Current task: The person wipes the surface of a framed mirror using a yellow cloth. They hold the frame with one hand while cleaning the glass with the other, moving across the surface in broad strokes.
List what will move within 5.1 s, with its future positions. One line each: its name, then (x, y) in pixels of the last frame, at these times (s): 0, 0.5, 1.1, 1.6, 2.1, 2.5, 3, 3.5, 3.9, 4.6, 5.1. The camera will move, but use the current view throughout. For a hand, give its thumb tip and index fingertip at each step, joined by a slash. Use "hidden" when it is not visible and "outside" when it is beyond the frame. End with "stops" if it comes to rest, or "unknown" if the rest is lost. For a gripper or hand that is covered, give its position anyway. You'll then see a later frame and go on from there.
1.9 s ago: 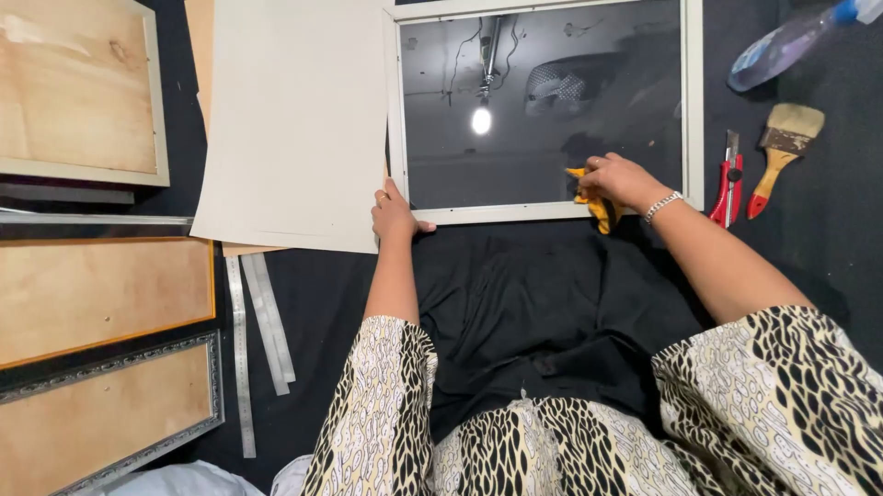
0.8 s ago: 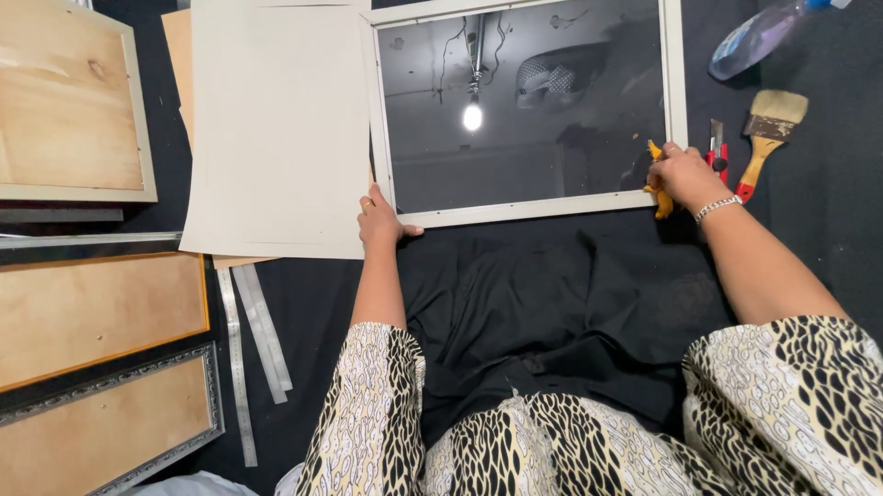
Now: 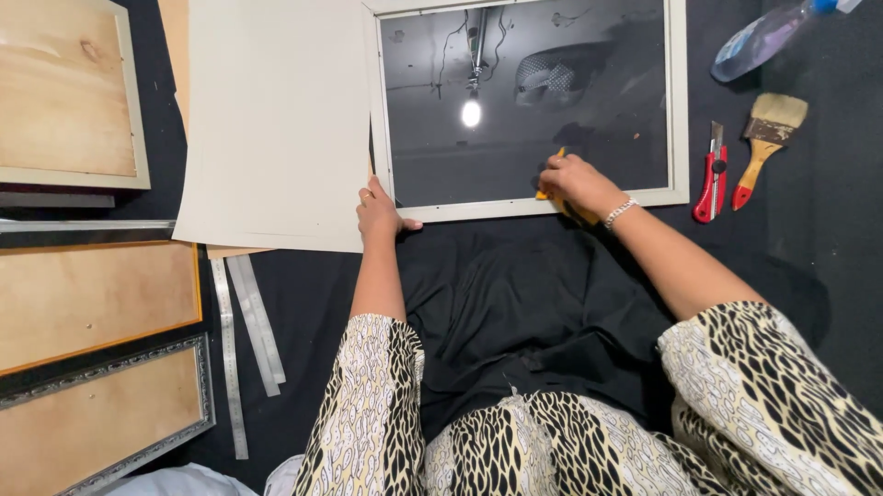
yellow cloth: (560, 193) (574, 201) (460, 197) (471, 203) (441, 210) (411, 193) (423, 165) (406, 190) (407, 141) (403, 60) (409, 51)
left hand: (418, 228)/(373, 179) (418, 229)/(373, 182) (416, 228)/(375, 180) (422, 226)/(378, 181) (410, 230)/(375, 181) (406, 228)/(377, 186) (390, 201)/(382, 192) (377, 171)/(374, 159) (381, 166)/(377, 162) (378, 155)/(377, 166) (379, 154)/(377, 166)
right hand: (546, 190)/(546, 189) (558, 194)/(558, 185) (453, 210)/(452, 207) (457, 202)/(457, 198) (432, 210)/(434, 210) (404, 212)/(403, 211) (415, 161)/(408, 156) (416, 203)/(404, 201) (403, 137)/(395, 137) (403, 52)/(384, 44) (402, 38)/(389, 20)

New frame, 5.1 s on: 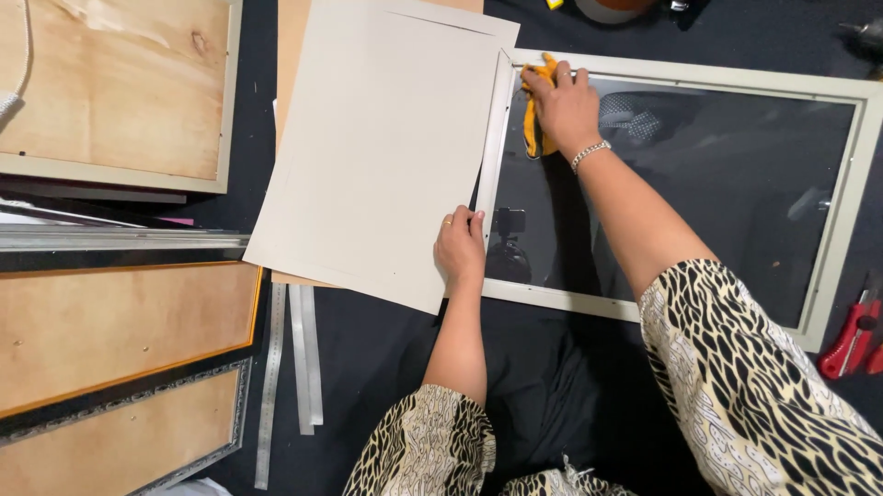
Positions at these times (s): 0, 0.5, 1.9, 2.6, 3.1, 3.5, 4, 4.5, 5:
yellow cloth: (538, 107) (619, 127) (771, 159) (721, 225) (581, 260) (692, 265) (686, 254) (565, 253) (618, 277)
left hand: (479, 212)/(472, 223) (473, 212)/(468, 222) (467, 214)/(464, 226) (473, 242)/(463, 221) (478, 257)/(463, 231) (482, 261)/(463, 236) (481, 255)/(462, 237) (473, 250)/(459, 236) (473, 248)/(459, 235)
right hand: (535, 92)/(526, 69) (628, 107)/(623, 81) (801, 138)/(806, 114) (730, 222)/(740, 202) (570, 274)/(557, 263) (691, 270)/(684, 262) (689, 253)/(697, 235) (560, 268)/(560, 257) (619, 290)/(614, 280)

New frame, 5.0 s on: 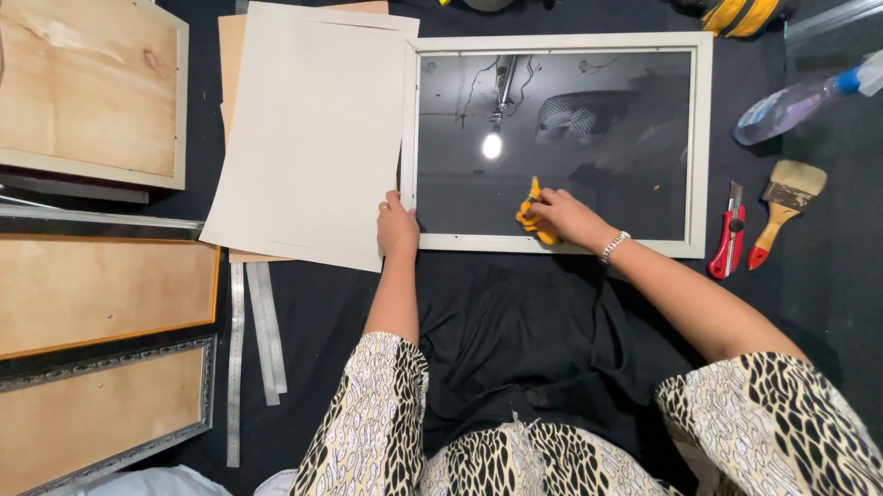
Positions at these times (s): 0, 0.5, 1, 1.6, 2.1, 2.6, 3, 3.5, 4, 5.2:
yellow cloth: (535, 215) (543, 209) (481, 213) (597, 198) (528, 217) (589, 201) (581, 186) (562, 203) (557, 201) (562, 222)
right hand: (538, 227)/(532, 218) (545, 222)/(539, 209) (471, 230)/(466, 221) (597, 198)/(592, 185) (532, 230)/(525, 224) (591, 207)/(588, 196) (574, 174)/(577, 162) (559, 200)/(558, 185) (560, 210)/(561, 198) (575, 239)/(571, 236)

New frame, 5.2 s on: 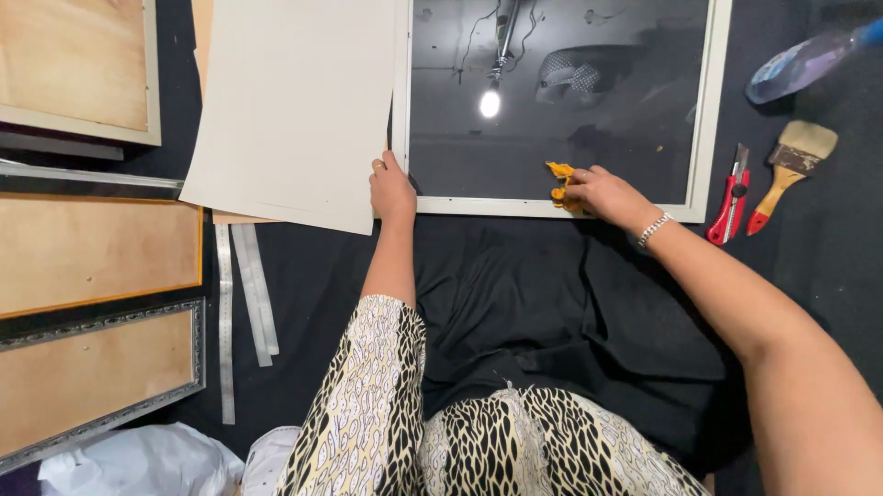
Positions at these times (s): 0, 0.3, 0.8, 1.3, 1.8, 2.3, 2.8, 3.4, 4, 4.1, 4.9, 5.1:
yellow cloth: (563, 186) (558, 184) (622, 192) (519, 175) (657, 189) (658, 204) (535, 188) (535, 194) (485, 170) (463, 180) (457, 186) (481, 187)
right hand: (576, 203)/(572, 201) (550, 204)/(546, 199) (622, 195)/(616, 193) (512, 198)/(511, 196) (657, 186)/(654, 180) (647, 199)/(648, 195) (526, 199)/(524, 197) (532, 206)/(532, 203) (484, 189)/(482, 183) (461, 197)/(460, 195) (466, 201)/(467, 202) (493, 197)/(493, 198)

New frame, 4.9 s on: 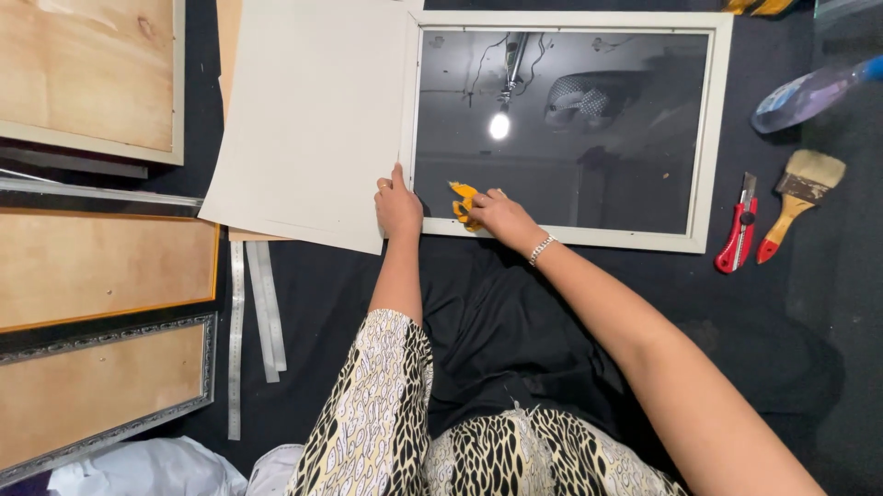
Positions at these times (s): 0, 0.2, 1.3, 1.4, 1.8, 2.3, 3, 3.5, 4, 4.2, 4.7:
yellow cloth: (466, 205) (491, 207) (581, 169) (581, 169) (567, 163) (478, 204) (437, 193) (609, 126) (479, 149) (622, 137) (481, 171)
left hand: (406, 194)/(397, 168) (406, 195)/(398, 170) (408, 191)/(397, 171) (409, 191)/(398, 172) (408, 190)/(395, 180) (407, 193)/(392, 183) (405, 159)/(400, 130) (409, 183)/(406, 139) (412, 176)/(403, 141) (408, 173)/(401, 147) (413, 150)/(402, 143)
right hand: (475, 220)/(477, 221) (502, 217)/(502, 217) (586, 180)/(583, 175) (584, 180)/(584, 174) (564, 184)/(563, 178) (492, 222)/(491, 222) (427, 213)/(423, 205) (605, 134)/(613, 118) (490, 161)/(484, 153) (617, 140)/(623, 123) (486, 189)/(477, 173)

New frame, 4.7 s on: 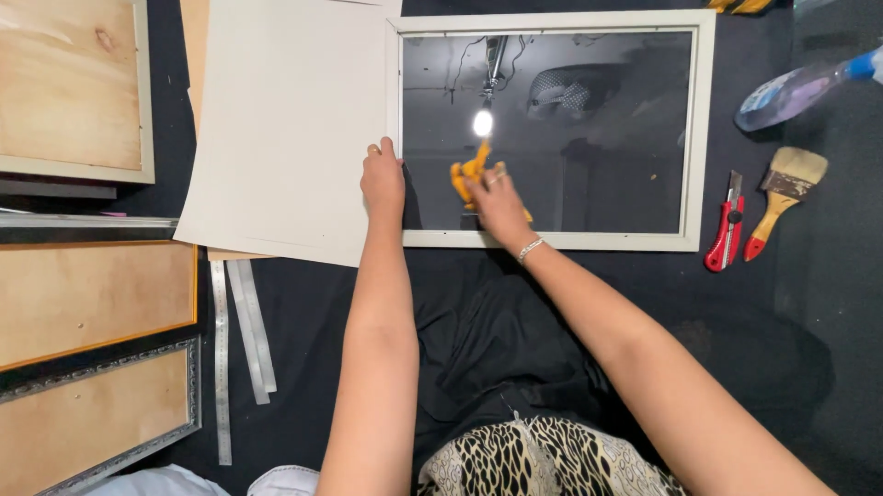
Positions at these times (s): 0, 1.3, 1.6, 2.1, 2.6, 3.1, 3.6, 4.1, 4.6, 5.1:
yellow cloth: (470, 179) (587, 129) (416, 209) (597, 144) (415, 192) (425, 169) (431, 169) (426, 171) (419, 206) (422, 179)
left hand: (399, 160)/(388, 153) (395, 171)/(391, 134) (398, 173)/(389, 132) (398, 172)/(389, 134) (399, 170)/(389, 133) (399, 176)/(391, 137) (398, 181)/(391, 144) (400, 171)/(395, 147) (393, 164)/(396, 140) (390, 161)/(387, 137)
right hand: (476, 198)/(466, 182) (572, 153)/(575, 133) (436, 237)/(416, 222) (607, 166)/(601, 153) (424, 220)/(414, 210) (427, 188)/(428, 189) (435, 181)/(434, 179) (428, 174)/(427, 170) (424, 218)/(418, 213) (425, 198)/(413, 188)

